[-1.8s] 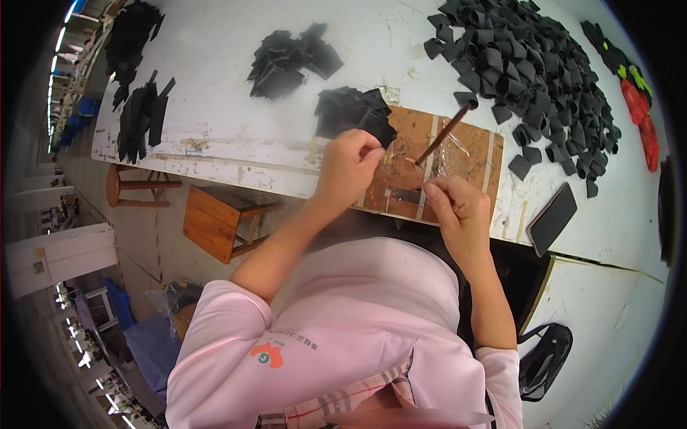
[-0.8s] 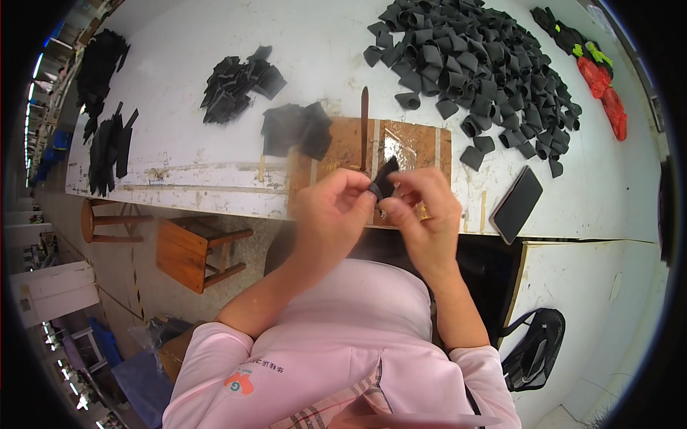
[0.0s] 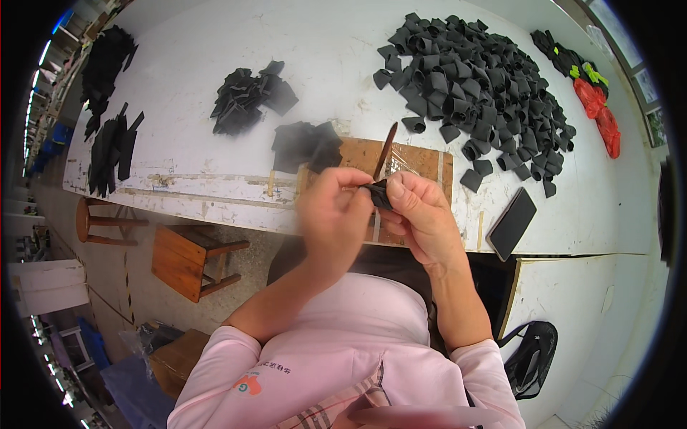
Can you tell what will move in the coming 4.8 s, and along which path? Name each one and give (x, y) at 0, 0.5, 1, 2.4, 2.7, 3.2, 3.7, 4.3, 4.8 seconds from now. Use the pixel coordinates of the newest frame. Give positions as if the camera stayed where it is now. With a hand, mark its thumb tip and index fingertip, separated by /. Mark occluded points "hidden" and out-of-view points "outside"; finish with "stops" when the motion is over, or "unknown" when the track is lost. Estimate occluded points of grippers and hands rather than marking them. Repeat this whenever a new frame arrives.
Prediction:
black fabric pocket piece: (379, 193) (379, 136) (386, 146) (372, 142) (380, 142) (478, 53) hidden hidden hidden
black fabric pocket piece: hidden hidden hidden hidden hidden hidden (338, 167) (385, 223) (384, 230)
left hand: (361, 189)/(363, 179) (351, 134)/(361, 123) (386, 141)/(388, 109) (366, 136)/(363, 119) (376, 138)/(377, 132) (332, 152)/(326, 136) (326, 171)/(327, 164) (364, 213)/(368, 200) (364, 227)/(368, 222)
right hand: (396, 181)/(391, 197) (396, 114)/(393, 138) (390, 160)/(411, 127) (387, 154)/(390, 142) (386, 152)/(390, 140) (462, 86)/(453, 88) (378, 204)/(374, 211) (401, 192)/(391, 199) (396, 198)/(388, 206)

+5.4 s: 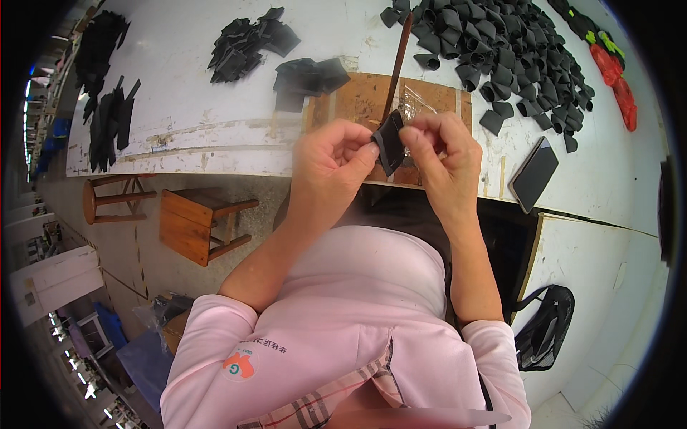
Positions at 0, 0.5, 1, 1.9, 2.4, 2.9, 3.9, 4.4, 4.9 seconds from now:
black fabric pocket piece: (390, 142) (377, 131) (395, 94) (401, 60) (394, 65) (414, 56) (399, 51) (390, 48) (471, 19)
left hand: (377, 148)/(378, 147) (360, 131)/(362, 120) (367, 83)/(369, 72) (395, 66)/(393, 54) (362, 57)/(378, 38) (399, 45)/(405, 25) (391, 51)/(398, 39) (376, 51)/(379, 33) (412, 96)/(392, 60)
right hand: (403, 138)/(413, 130) (395, 130)/(395, 127) (411, 73)/(412, 105) (414, 36)/(415, 71) (410, 35)/(411, 72) (399, 75)/(417, 44) (414, 60)/(413, 58) (410, 53)/(411, 53) (483, 49)/(459, 62)

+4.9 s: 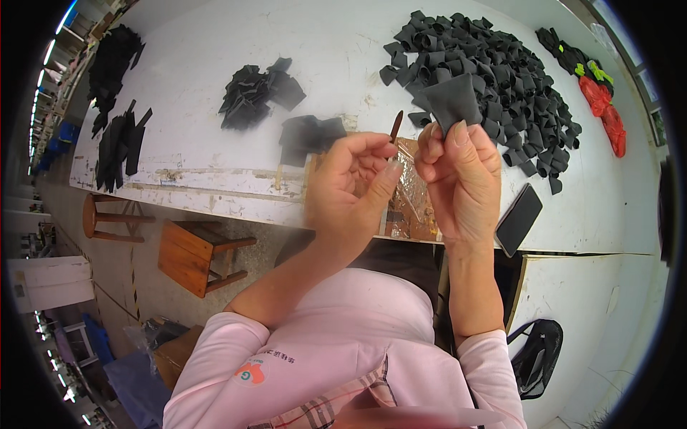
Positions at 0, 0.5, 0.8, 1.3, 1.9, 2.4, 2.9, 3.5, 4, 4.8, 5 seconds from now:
black fabric pocket piece: (453, 102) (404, 169) (483, 107) hidden hidden hidden hidden hidden hidden hidden hidden
black fabric pocket piece: hidden hidden hidden (301, 133) (400, 224) (389, 211) (399, 192) (390, 135) (394, 142) (401, 138) (381, 122)
left hand: (400, 170)/(385, 137) (385, 180)/(382, 178) (339, 183)/(335, 172) (318, 150)/(316, 147) (387, 208)/(391, 210) (390, 214)/(389, 210) (389, 206)/(389, 184) (363, 131)/(378, 108) (370, 137)/(374, 122) (398, 123)/(398, 115) (350, 100)/(358, 101)
right hand: (461, 130)/(440, 142) (414, 184)/(406, 202) (477, 140)/(459, 142) (426, 189)/(416, 191) (405, 192)/(401, 196) (395, 210)/(402, 203) (410, 189)/(408, 189) (410, 103)/(409, 134) (402, 117)/(401, 143) (381, 150)/(402, 127) (379, 145)/(397, 125)

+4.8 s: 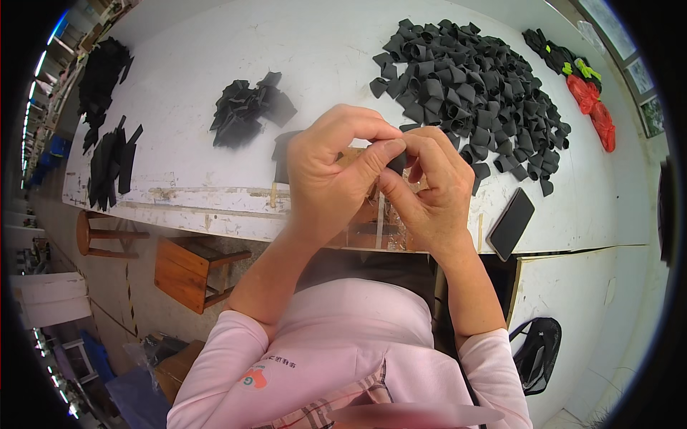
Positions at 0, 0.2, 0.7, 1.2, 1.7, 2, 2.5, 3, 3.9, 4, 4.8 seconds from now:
black fabric pocket piece: (395, 159) (375, 144) (377, 151) (389, 152) (376, 154) (380, 141) hidden hidden hidden hidden hidden
black fabric pocket piece: hidden hidden hidden hidden hidden hidden (310, 144) (370, 216) (389, 211) (388, 215) (388, 197)
left hand: (392, 144)/(392, 136) (344, 123)/(352, 123) (342, 138)/(353, 134) (384, 144)/(389, 133) (370, 144)/(376, 140) (354, 141)/(357, 135) (330, 164)/(327, 162) (357, 193)/(360, 199) (381, 217)/(380, 216) (387, 218)/(385, 217) (375, 202)/(374, 193)
right hand: (376, 170)/(396, 147) (373, 166)/(391, 146) (389, 160)/(394, 160) (401, 157)/(403, 147) (386, 158)/(394, 154) (413, 131)/(411, 137) (403, 194)/(391, 199) (377, 197)/(377, 195) (403, 207)/(409, 203) (395, 217)/(401, 211) (398, 205)/(400, 201)

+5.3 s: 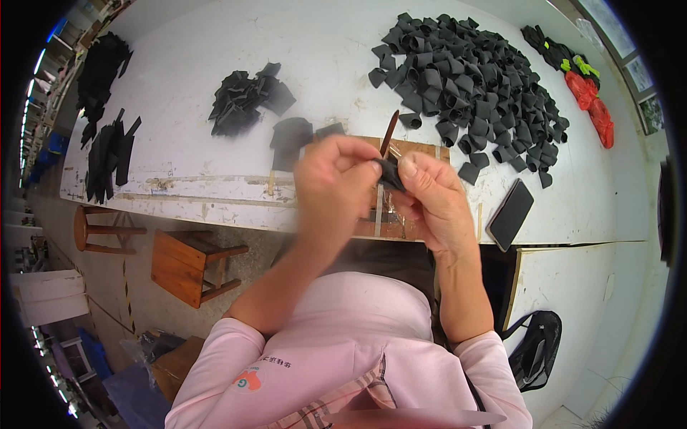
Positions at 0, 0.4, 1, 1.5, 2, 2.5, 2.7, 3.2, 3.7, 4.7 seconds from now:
black fabric pocket piece: (391, 174) (382, 124) (391, 135) (371, 116) (377, 124) hidden hidden hidden hidden hidden
black fabric pocket piece: (330, 132) hidden hidden hidden hidden (336, 132) (335, 136) (384, 207) (398, 207) (376, 176)
left hand: (363, 158)/(367, 148) (354, 119)/(362, 107) (382, 130)/(377, 83) (335, 102)/(345, 95) (379, 118)/(383, 108) (336, 143)/(333, 133) (332, 144)/(331, 142) (372, 186)/(377, 188) (383, 207)/(384, 202) (367, 173)/(372, 164)
right hand: (409, 159)/(402, 180) (400, 101)/(390, 124) (397, 139)/(415, 122) (392, 134)/(404, 126) (398, 136)/(405, 132) (441, 137)/(425, 142) (408, 178)/(399, 187) (391, 186)/(384, 188) (406, 183)/(402, 189) (400, 172)/(394, 176)

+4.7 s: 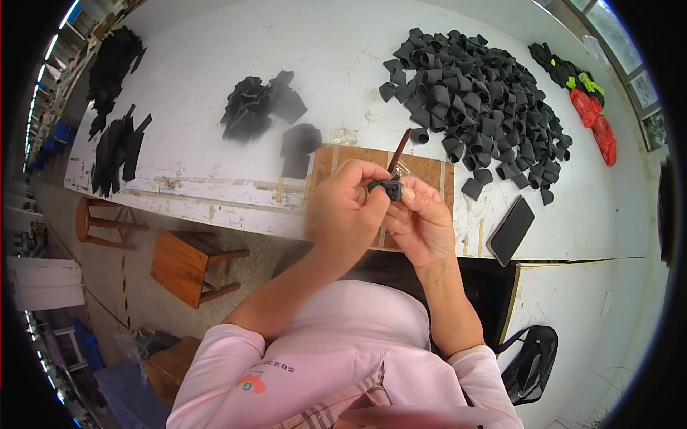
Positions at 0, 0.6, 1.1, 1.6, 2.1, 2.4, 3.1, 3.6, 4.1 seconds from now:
black fabric pocket piece: (388, 189) (395, 154) (400, 152) (382, 133) (388, 138) hidden hidden hidden hidden
small stack of black fabric pieces: (302, 138) (302, 138) (302, 138) (302, 138) (302, 138) (302, 138) (303, 137) (310, 138) (333, 177)
left hand: (376, 185)/(381, 177) (369, 139)/(376, 131) (397, 149)/(400, 114) (351, 124)/(359, 120) (399, 145)/(399, 123) (342, 162)/(332, 144) (293, 138)/(285, 119) (306, 132)/(301, 130) (349, 200)/(350, 187)
right hand: (408, 186)/(402, 189) (414, 133)/(405, 150) (410, 139)/(410, 145) (401, 148)/(408, 142) (411, 152)/(415, 151) (445, 134)/(427, 143) (391, 191)/(394, 196) stops

